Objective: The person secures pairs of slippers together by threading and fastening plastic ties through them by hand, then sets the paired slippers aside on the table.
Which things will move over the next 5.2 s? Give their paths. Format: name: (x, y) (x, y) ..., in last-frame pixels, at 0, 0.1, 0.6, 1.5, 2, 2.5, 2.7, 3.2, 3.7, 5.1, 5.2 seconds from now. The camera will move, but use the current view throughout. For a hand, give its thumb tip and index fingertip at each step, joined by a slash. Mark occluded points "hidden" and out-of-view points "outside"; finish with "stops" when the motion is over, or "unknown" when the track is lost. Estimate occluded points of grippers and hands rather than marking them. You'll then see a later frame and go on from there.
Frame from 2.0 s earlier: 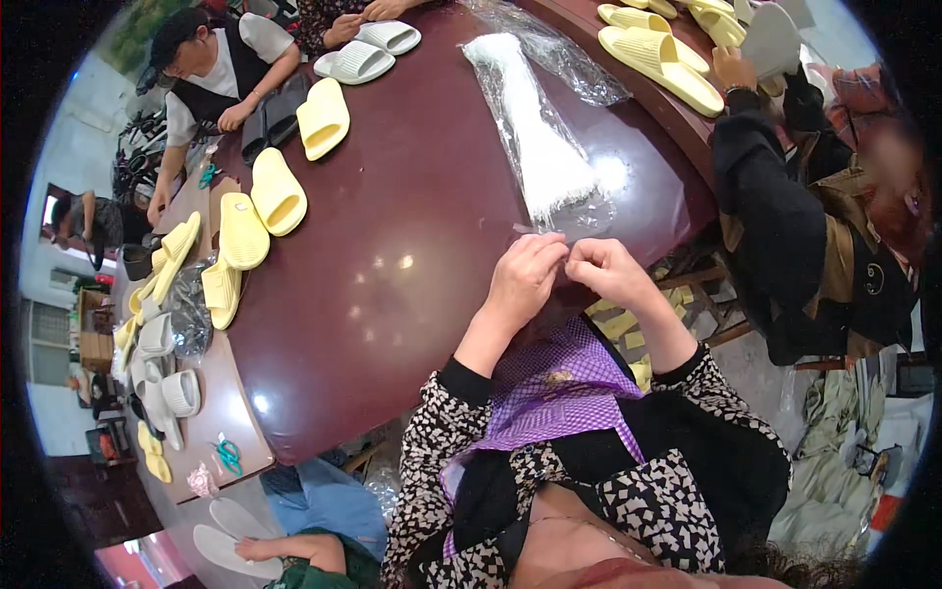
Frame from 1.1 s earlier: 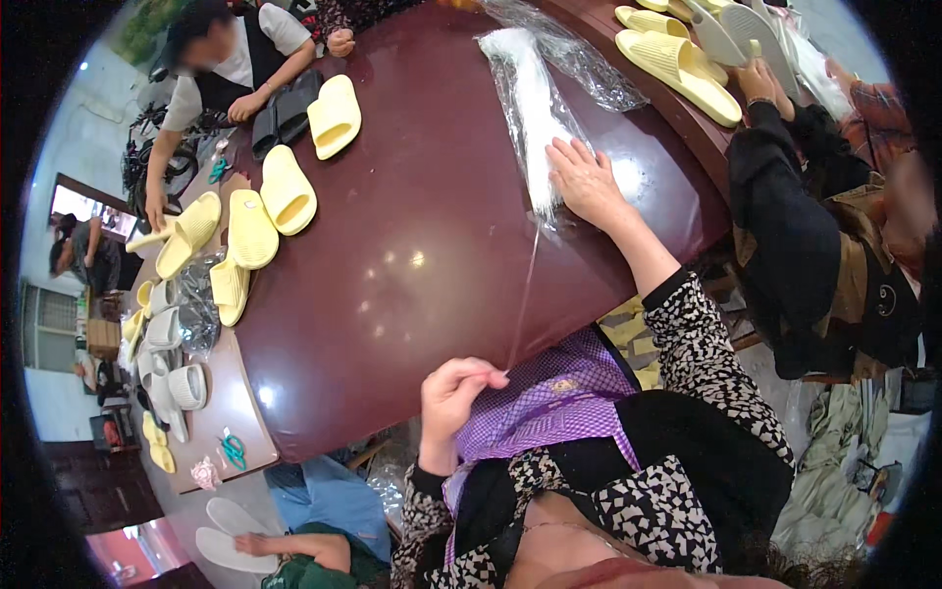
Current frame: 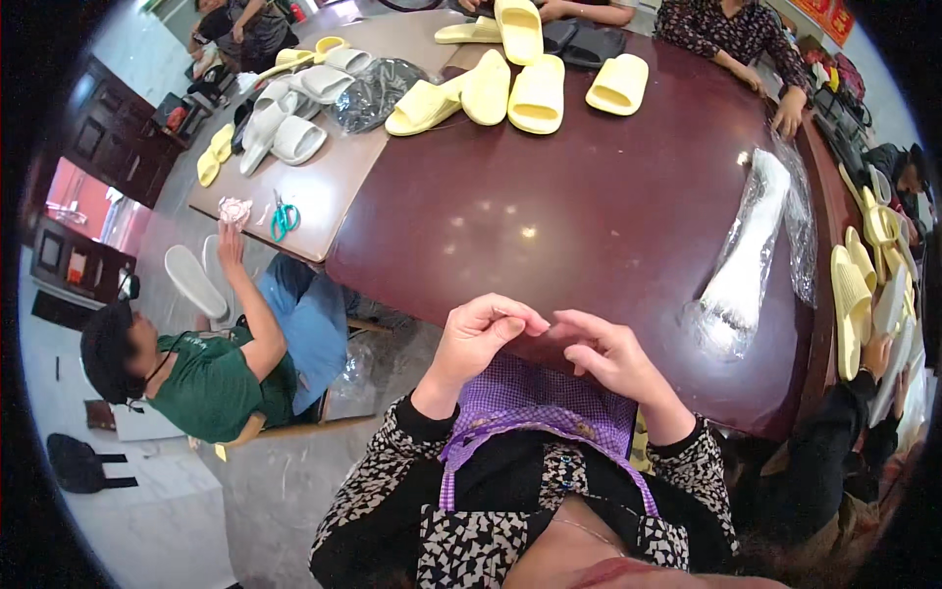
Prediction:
thin clear plastic tie: (551, 324) (545, 326) (540, 278) (642, 249) (649, 250) (652, 244) (652, 243) (647, 243) (659, 227) (690, 255) (690, 260)
light grey slipper: (216, 269) (216, 269) (216, 269) (216, 269) (216, 269) (216, 269) (216, 269) (416, 207) (547, 225) (592, 240) (592, 240)
light grey slipper: (194, 281) (194, 281) (194, 281) (194, 281) (194, 281) (472, 226) (469, 230) (477, 236) (607, 247) (649, 279) (649, 279)
left hand: (516, 320)/(520, 315) (512, 316)/(516, 311) (474, 284)/(482, 280) (536, 294)/(538, 283) (521, 290)/(522, 277) (449, 277)/(444, 257) (429, 253)/(409, 233) (454, 227)/(433, 214) (592, 231)/(573, 218) (622, 323)/(632, 323) (620, 308)/(628, 307)
right hand: (577, 340)/(564, 324) (569, 345)/(555, 335) (601, 291)/(593, 294) (649, 249)/(640, 246) (654, 247)/(645, 244) (654, 248)/(646, 248) (653, 248)/(644, 247) (647, 250)/(639, 249) (652, 248)/(644, 247) (696, 256)/(689, 250) (706, 260)/(699, 254)

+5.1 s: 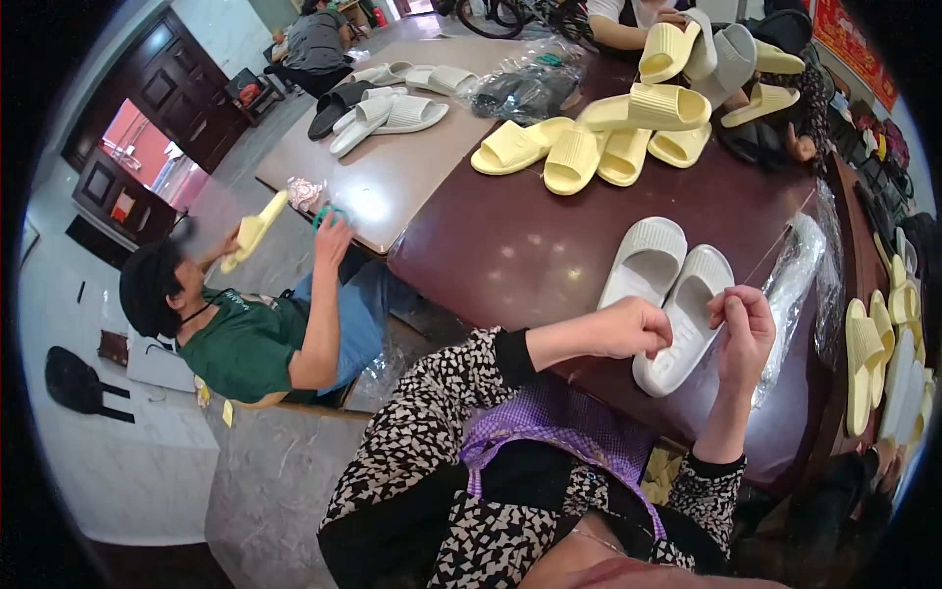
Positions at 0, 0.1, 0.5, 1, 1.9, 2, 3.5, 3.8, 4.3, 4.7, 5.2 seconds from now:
thin clear plastic tie: (729, 294) (727, 299) (706, 365) (666, 407) (704, 303) (706, 297) (671, 220) (712, 205) (687, 231) (698, 239) (678, 245)
light grey slipper: (642, 272) (642, 272) (642, 272) (642, 272) (642, 272) (642, 272) (641, 278) (651, 269) (622, 312) stops
light grey slipper: (686, 318) (686, 318) (686, 318) (686, 318) (686, 318) (686, 318) (686, 318) (686, 318) (666, 351) stops
left hand: (661, 349)/(670, 351) (662, 335)/(669, 335) (658, 369)/(667, 362) (640, 393)/(648, 389) (668, 285)/(667, 285) (670, 288)/(669, 288) (664, 283)/(668, 279) (666, 274)/(673, 267) (675, 246)/(679, 241) (675, 242)/(677, 245) (668, 237)/(672, 241)
right hand: (733, 295)/(728, 289) (741, 300)/(736, 293) (717, 349)/(714, 345) (685, 387)/(683, 390) (724, 311)/(723, 309) (735, 309)/(732, 308) (675, 222)/(674, 219) (703, 220)/(701, 219) (689, 244)/(687, 241) (696, 256)/(695, 249) (687, 258)/(686, 258)

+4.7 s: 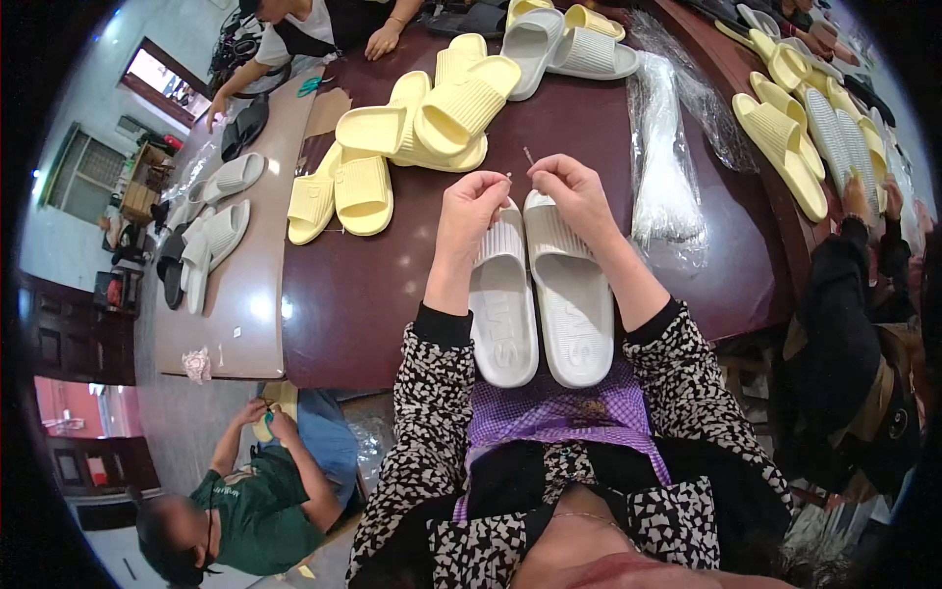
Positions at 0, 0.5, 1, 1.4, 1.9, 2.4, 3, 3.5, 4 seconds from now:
thin clear plastic tie: (528, 162) (510, 185) (505, 189) (505, 195) (508, 196) (508, 196) (501, 186) (491, 193) hidden
light grey slipper: (502, 294) (500, 293) (496, 292) (503, 295) (506, 294) (503, 296) (505, 291) (497, 293) (589, 251)
light grey slipper: (571, 292) (570, 291) (565, 294) (572, 298) (578, 294) (571, 294) (575, 283) (563, 276) (668, 234)
left hand: (506, 184)/(510, 184) (495, 184)/(501, 185) (494, 186)/(502, 187) (493, 194)/(496, 196) (497, 195)/(499, 195) (500, 197)/(504, 198) (467, 181)/(472, 184) (457, 184)/(460, 187) (442, 180)/(448, 180)
right hand: (538, 180)/(532, 174) (527, 191)/(527, 191) (523, 194)/(521, 194) (521, 198)/(519, 200) (523, 199)/(523, 201) (521, 200)/(520, 201) (560, 270)/(557, 265) (514, 271)/(542, 271) (645, 214)/(654, 214)

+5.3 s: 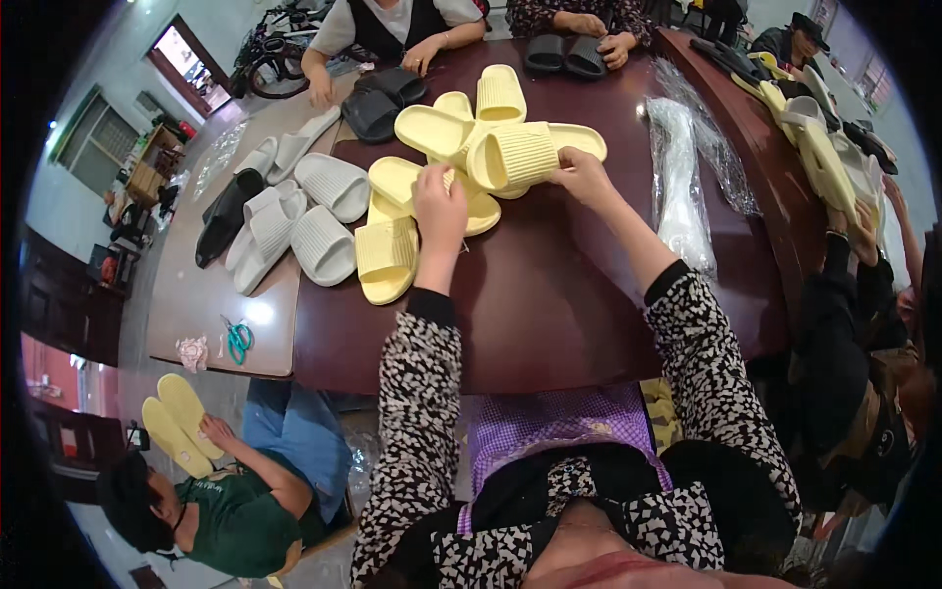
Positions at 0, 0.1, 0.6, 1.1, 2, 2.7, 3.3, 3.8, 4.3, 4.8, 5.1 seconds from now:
yellow slipper: (533, 153) (542, 153) (617, 88) (691, 97) (783, 124) stops
yellow slipper: (453, 141) (458, 140) (545, 141) (641, 151) (834, 214) (834, 214) (834, 214) (834, 214) hidden hidden hidden
yellow slipper: (387, 250) (387, 250) (387, 250) (387, 250) (500, 276) (563, 264) (525, 276) (552, 264) (781, 132) (812, 154) (803, 149)
yellow slipper: (434, 194) (433, 193) (414, 205) (382, 222) (504, 201) (563, 209) (571, 260) (603, 267) (823, 184) (845, 189) (833, 180)
yellow slipper: (453, 107) (453, 107) (453, 107) (453, 107) (453, 107) (453, 107) (453, 107) (453, 107) (453, 107) (454, 150) (433, 125)
left hand: (452, 181)/(446, 167) (442, 175)/(436, 160) (408, 231)/(399, 217) (423, 230)/(415, 215) (502, 239)/(501, 208) (507, 246)/(515, 213) (512, 261)/(516, 238) (506, 256)/(510, 241) (513, 221)/(510, 212) (455, 132)/(450, 110) (486, 111)/(492, 91)
right hand: (551, 173)/(554, 163) (552, 175)/(554, 166) (655, 94)/(652, 93) (785, 128)/(784, 112) (591, 220)/(587, 207) (596, 230)/(601, 204) (547, 263)/(534, 240) (569, 262)/(557, 254) (833, 131)/(836, 109) (816, 183)/(824, 166) (814, 184)/(824, 168)

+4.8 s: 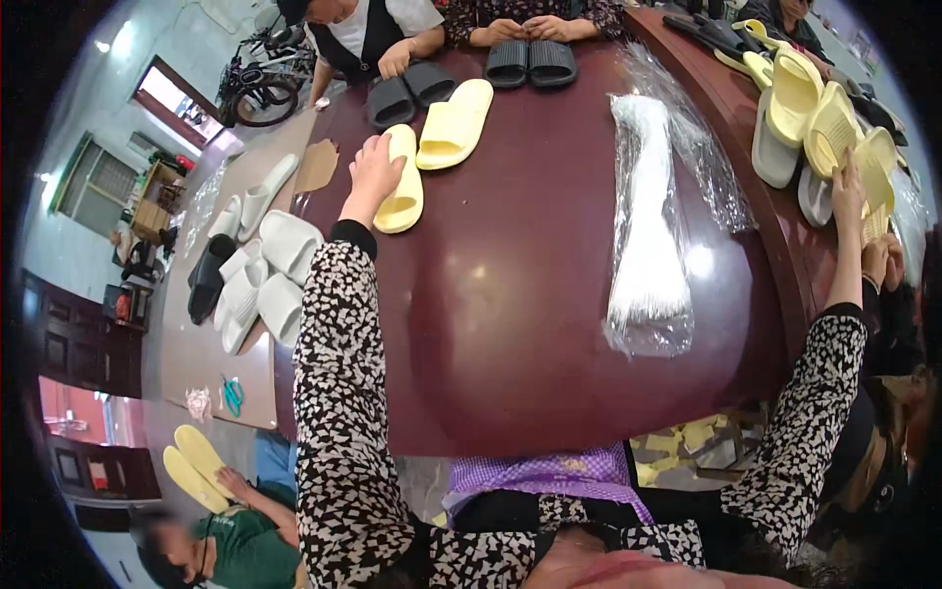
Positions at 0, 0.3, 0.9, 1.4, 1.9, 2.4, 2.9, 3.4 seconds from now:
yellow slipper: (832, 130) (821, 124) (821, 156) (752, 159) stops
yellow slipper: (876, 177) (863, 167) (863, 191) (821, 227) stops
yellow slipper: (455, 124) (449, 125) (455, 159) (481, 189) (471, 284) stops
yellow slipper: (397, 183) (375, 156) (410, 190) (465, 254) (525, 303) (543, 297) stops
thin clear plastic tie: hidden hidden hidden hidden hidden hidden (633, 316) (572, 342)
left hand: (399, 159)/(390, 134) (435, 126)/(439, 101) (437, 152)/(426, 139) (451, 195)/(455, 202) (468, 274)/(488, 264) (593, 315)/(596, 304) (626, 316)/(631, 308) (495, 364)/(499, 356)
right hand: (838, 165)/(846, 143) (837, 167)/(847, 147) (835, 197)/(842, 172) (743, 241)/(739, 228) (629, 315)/(625, 308) (650, 319)/(648, 316) (650, 331)/(654, 318) (645, 270)/(638, 232)

